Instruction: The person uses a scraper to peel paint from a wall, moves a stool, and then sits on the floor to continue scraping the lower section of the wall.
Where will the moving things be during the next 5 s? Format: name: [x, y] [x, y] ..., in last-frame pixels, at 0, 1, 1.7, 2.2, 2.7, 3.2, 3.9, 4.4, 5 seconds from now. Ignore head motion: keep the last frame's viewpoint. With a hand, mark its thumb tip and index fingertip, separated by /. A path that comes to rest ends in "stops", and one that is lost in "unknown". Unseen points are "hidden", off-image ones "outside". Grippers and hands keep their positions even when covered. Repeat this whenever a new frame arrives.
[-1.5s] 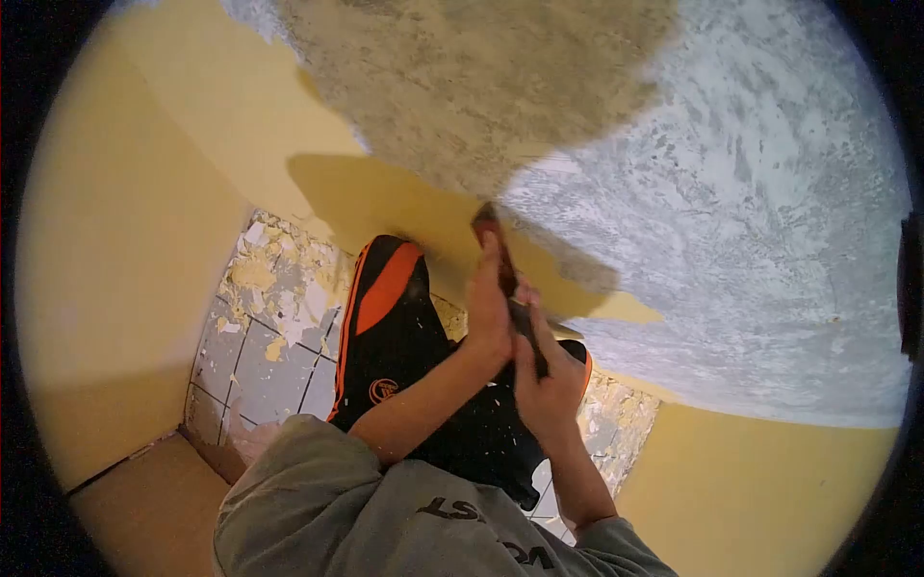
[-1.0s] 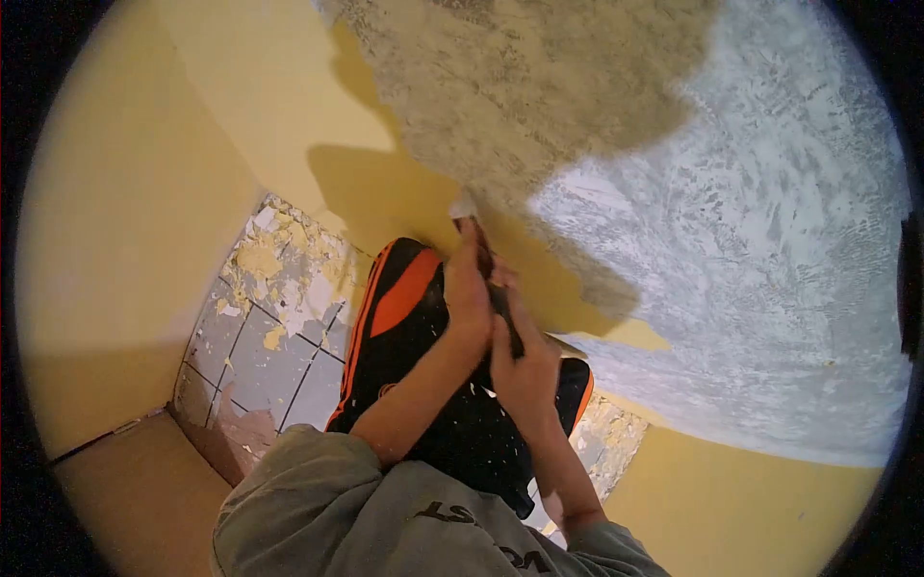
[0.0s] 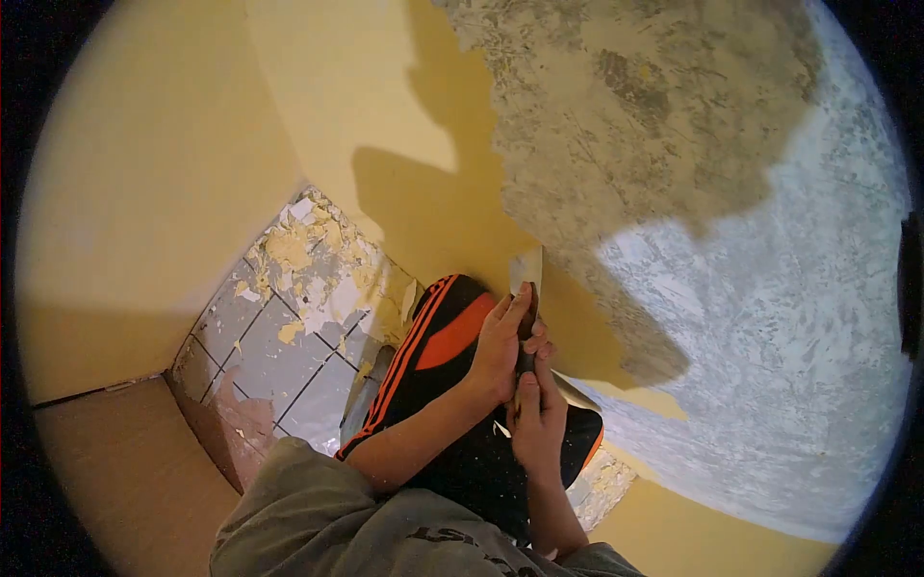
paint scraper with black and yellow handle: [527, 325] [565, 365] [639, 477] [652, 471] [644, 457] [648, 449] [653, 467] [657, 448] [660, 484]
left hand: [520, 283]/[532, 302] [564, 328]/[575, 349] [647, 454]/[646, 467] [658, 450]/[658, 463] [646, 434]/[645, 449] [649, 427]/[647, 441] [658, 445]/[657, 452] [657, 420]/[662, 433] [666, 456]/[661, 470]
right hand: [526, 375]/[528, 346] [562, 413]/[564, 388] [630, 505]/[627, 489] [643, 496]/[641, 483] [642, 483]/[636, 472] [646, 474]/[639, 461] [649, 494]/[641, 476] [659, 472]/[650, 459] [658, 507]/[650, 489]

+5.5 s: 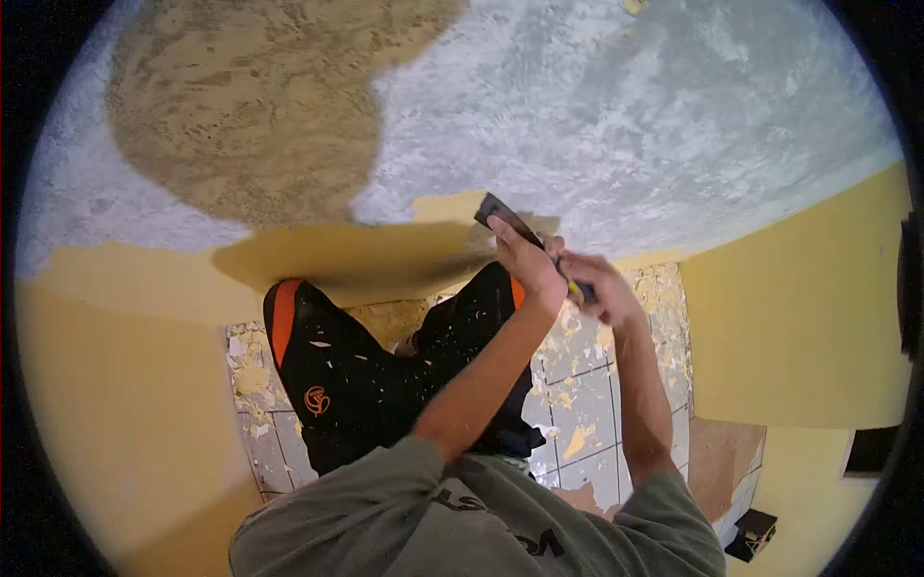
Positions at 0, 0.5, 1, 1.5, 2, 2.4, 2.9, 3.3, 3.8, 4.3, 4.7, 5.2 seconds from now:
paint scraper with black and yellow handle: [537, 242] [563, 264] [541, 332] [418, 320] [417, 283] [380, 263] [352, 272] [353, 268] [290, 277] [296, 280] [448, 308] [481, 323]
left hand: [504, 224]/[532, 232] [519, 231]/[550, 247] [520, 299]/[530, 310] [387, 290]/[413, 301] [385, 258]/[415, 278] [349, 239]/[382, 246] [321, 251]/[351, 261] [313, 246]/[344, 250] [259, 259]/[287, 256] [265, 264]/[294, 270] [423, 269]/[451, 299] [467, 322]/[473, 326]
right hand: [577, 264]/[557, 261] [580, 279]/[561, 273] [562, 351]/[543, 352] [444, 351]/[432, 327] [442, 318]/[430, 306] [400, 284]/[391, 277] [377, 304]/[370, 293] [364, 288]/[359, 285] [319, 300]/[317, 292] [321, 303]/[318, 295] [467, 338]/[462, 316] [494, 356]/[485, 335]

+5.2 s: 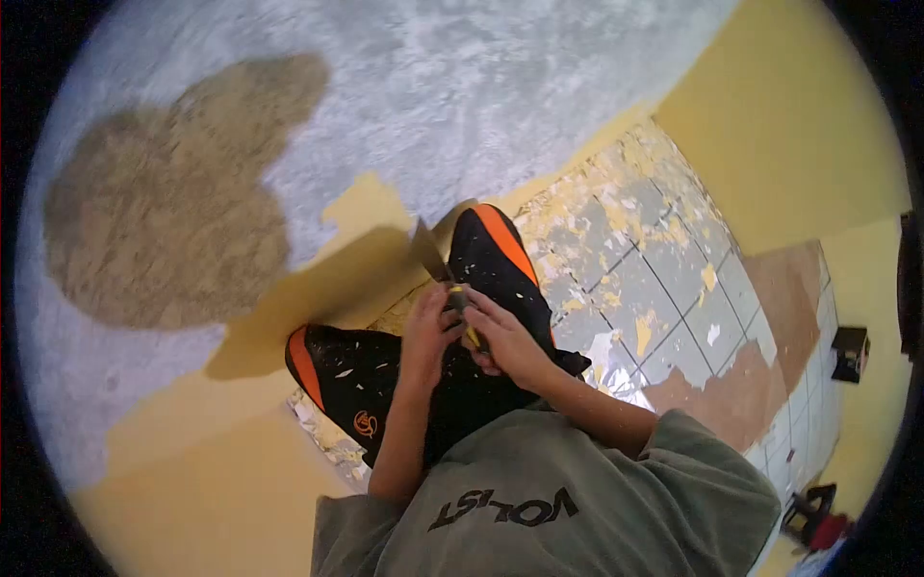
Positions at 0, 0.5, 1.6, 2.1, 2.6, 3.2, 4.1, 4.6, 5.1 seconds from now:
paint scraper with black and yellow handle: [449, 283] [387, 280] [361, 332] [481, 255] [483, 198] [445, 184] [481, 234] [436, 170] [407, 201]
left hand: [436, 289]/[449, 288] [382, 304]/[386, 286] [350, 336]/[371, 329] [372, 306]/[398, 297] [387, 329]/[407, 320] [366, 343]/[378, 337] [447, 215]/[462, 209] [276, 232]/[264, 229] [280, 244]/[286, 236]
right hand: [472, 309]/[460, 292] [388, 329]/[395, 282] [369, 356]/[366, 344] [504, 271]/[514, 265] [505, 210]/[511, 200] [470, 192]/[472, 181] [505, 252]/[489, 230] [467, 177]/[473, 172] [440, 203]/[446, 194]

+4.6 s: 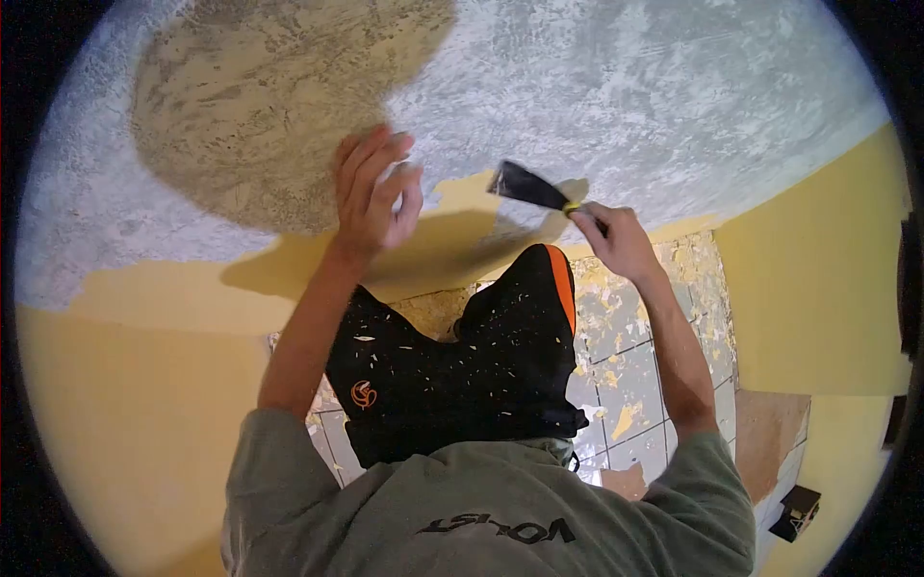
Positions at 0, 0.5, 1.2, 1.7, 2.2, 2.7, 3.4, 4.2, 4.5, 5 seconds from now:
paint scraper with black and yellow handle: [553, 199] [517, 213] [546, 210] [549, 219] [612, 265] [570, 255] [538, 226] [464, 237] [565, 238] [498, 230]
left hand: [407, 177]/[404, 168] [393, 190]/[407, 186] [349, 197]/[363, 180] [341, 197]/[357, 180] [346, 329]/[339, 314] [346, 305]/[339, 285] [366, 199]/[371, 172] [366, 203]/[373, 178] stops
right hand: [578, 219]/[581, 216] [547, 230]/[551, 224] [572, 226]/[575, 225] [568, 240]/[574, 242] [625, 286]/[627, 288] [589, 275]/[596, 276] [562, 247]/[570, 250] [487, 248]/[493, 241] [579, 260]/[585, 264] [528, 244]/[535, 242]

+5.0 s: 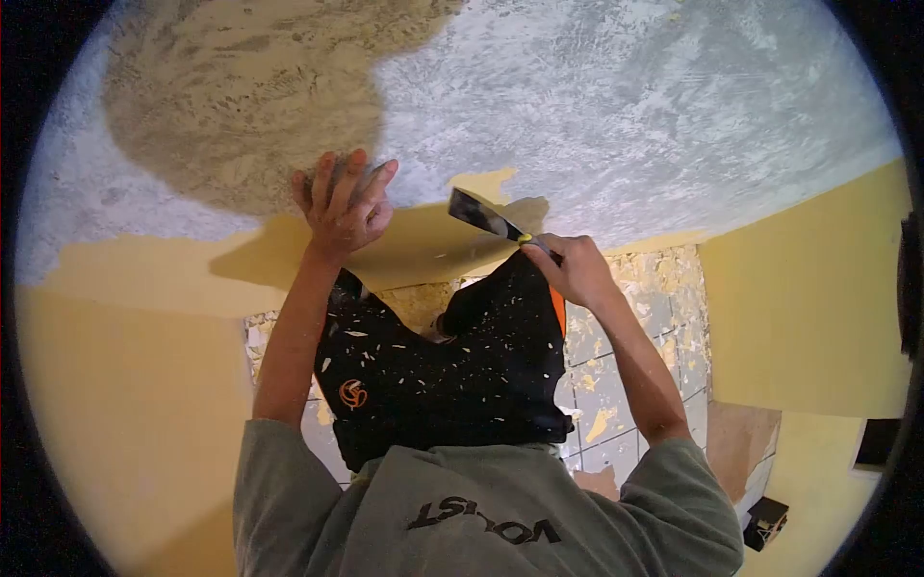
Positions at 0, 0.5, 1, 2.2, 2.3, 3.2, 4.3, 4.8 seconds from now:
paint scraper with black and yellow handle: [507, 229] [542, 249] [556, 263] [548, 249] [553, 235] [511, 232] [571, 234] [556, 233]
right hand: [536, 247]/[542, 245] [557, 271]/[558, 263] [576, 283]/[581, 281] [565, 267]/[566, 265] [569, 256]/[570, 256] [531, 250]/[539, 251] [586, 257]/[588, 260] [579, 258]/[582, 258]

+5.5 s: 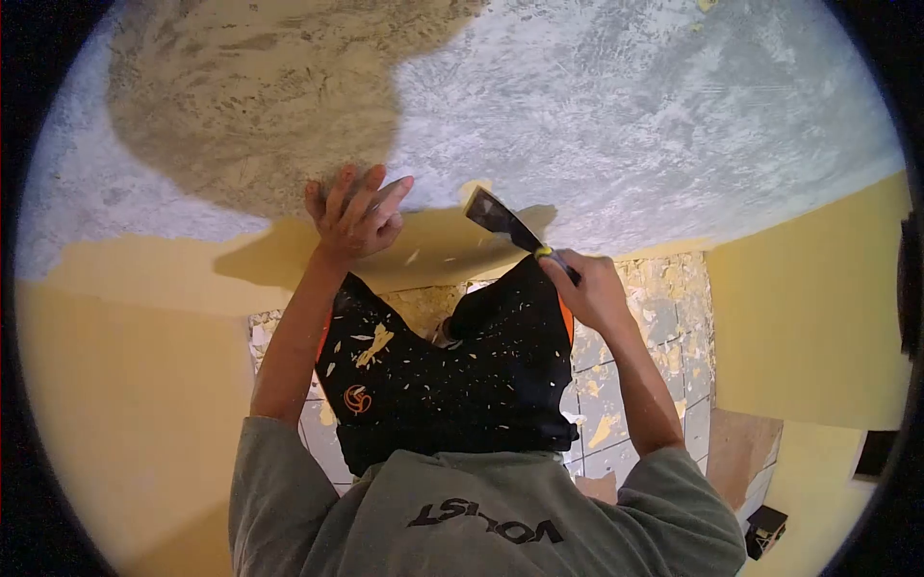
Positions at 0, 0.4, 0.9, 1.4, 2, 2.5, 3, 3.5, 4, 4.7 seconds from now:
paint scraper with black and yellow handle: [525, 239] [564, 265] [566, 270] [521, 238] [534, 241] [531, 247] [484, 234] [541, 261] [529, 256] [547, 253]
right hand: [548, 264]/[553, 258] [584, 288]/[588, 287] [584, 292]/[589, 296] [546, 261]/[549, 257] [548, 265]/[555, 262] [551, 278]/[554, 275] [511, 255]/[515, 248] [551, 277]/[552, 273] [545, 283]/[549, 277] [561, 278]/[564, 278]

